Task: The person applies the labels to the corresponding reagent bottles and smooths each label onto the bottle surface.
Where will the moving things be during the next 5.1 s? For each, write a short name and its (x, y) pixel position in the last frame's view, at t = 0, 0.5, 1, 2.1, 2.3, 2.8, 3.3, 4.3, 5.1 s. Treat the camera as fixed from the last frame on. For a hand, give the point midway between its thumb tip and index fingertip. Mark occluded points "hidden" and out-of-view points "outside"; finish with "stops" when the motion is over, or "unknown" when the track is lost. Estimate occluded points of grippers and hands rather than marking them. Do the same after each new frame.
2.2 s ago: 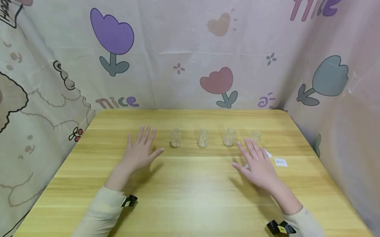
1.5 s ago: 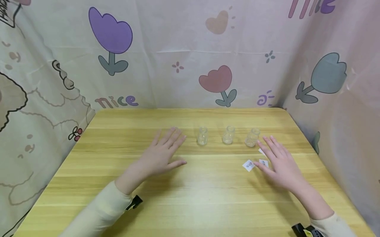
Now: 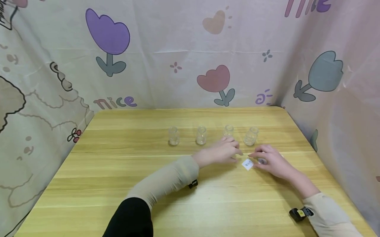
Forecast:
small white printed label: (248, 164) (248, 165) (248, 165) (249, 164) (248, 164) (242, 160) (237, 153) (224, 148) (218, 158)
left hand: (238, 161) (243, 168) (243, 168) (243, 168) (242, 167) (238, 164) (231, 157) (220, 151) (214, 154)
right hand: (249, 163) (248, 164) (248, 164) (248, 165) (248, 165) (244, 162) (238, 153) (229, 151) (220, 155)

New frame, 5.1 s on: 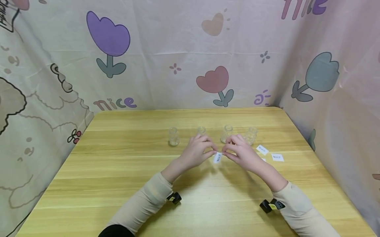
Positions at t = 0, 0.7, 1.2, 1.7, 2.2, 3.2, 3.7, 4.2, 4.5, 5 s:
small white printed label: (218, 157) (215, 149) (214, 146) (214, 146) (214, 146) (214, 147) (213, 148) stops
blank white label backing paper: hidden hidden hidden hidden hidden hidden hidden (209, 148) (205, 149) (197, 149)
left hand: (213, 154) (208, 149) (211, 147) (210, 147) (211, 147) (210, 149) (209, 150) (199, 151) (195, 152) (189, 151)
right hand: (219, 155) (217, 148) (213, 148) stops

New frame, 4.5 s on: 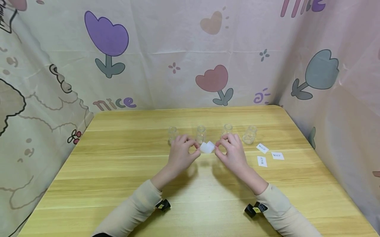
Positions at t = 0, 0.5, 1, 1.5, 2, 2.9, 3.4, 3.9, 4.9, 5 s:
small white printed label: (210, 147) (210, 146) (210, 146) (211, 146) (208, 145) (197, 147) (193, 148) (187, 148) (181, 150) (181, 150)
blank white label backing paper: (204, 148) (196, 148) (185, 147) (171, 147) (159, 149) (161, 162) (163, 165) stops
left hand: (194, 151) (189, 151) (176, 151) (160, 151) (149, 151) (149, 161) (154, 161) (168, 154) (173, 149) (172, 149)
right hand: (213, 148) (213, 148) (213, 148) (214, 148) (210, 147) (199, 149) (193, 150) (188, 149) (181, 151) (181, 151)

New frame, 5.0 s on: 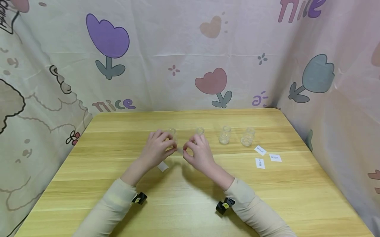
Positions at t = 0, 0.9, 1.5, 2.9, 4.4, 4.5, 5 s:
small white printed label: (180, 151) (175, 151) (175, 153) (172, 145) stops
left hand: (171, 150) (165, 148) (164, 149) (164, 145) (164, 143) stops
right hand: (180, 152) (174, 149) (174, 150) (171, 144) (172, 142) stops

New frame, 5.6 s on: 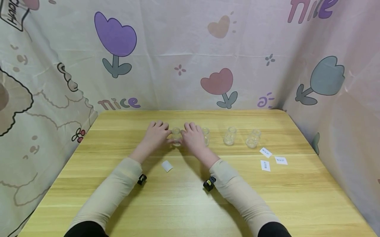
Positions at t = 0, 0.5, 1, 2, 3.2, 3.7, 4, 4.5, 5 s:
left hand: (168, 138) (167, 139) (167, 139) (167, 140) (165, 138) (161, 138) (168, 138) (193, 141) (227, 149)
right hand: (177, 138) (177, 138) (178, 138) (179, 139) (182, 139) (191, 139) (204, 140) (235, 143) (265, 149)

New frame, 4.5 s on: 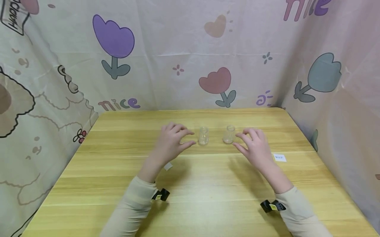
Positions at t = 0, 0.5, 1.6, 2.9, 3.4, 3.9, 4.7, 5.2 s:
small white printed label: (264, 163) (264, 163) (264, 163) (264, 163) (264, 163) (263, 161) (260, 158) (254, 155)
left hand: (191, 139) (224, 147) (261, 159) (262, 162) (262, 162) (261, 163) (257, 158) (249, 156)
right hand: (233, 141) (262, 147) (268, 165) (264, 167) (263, 167) (263, 167) (262, 160) (254, 158)

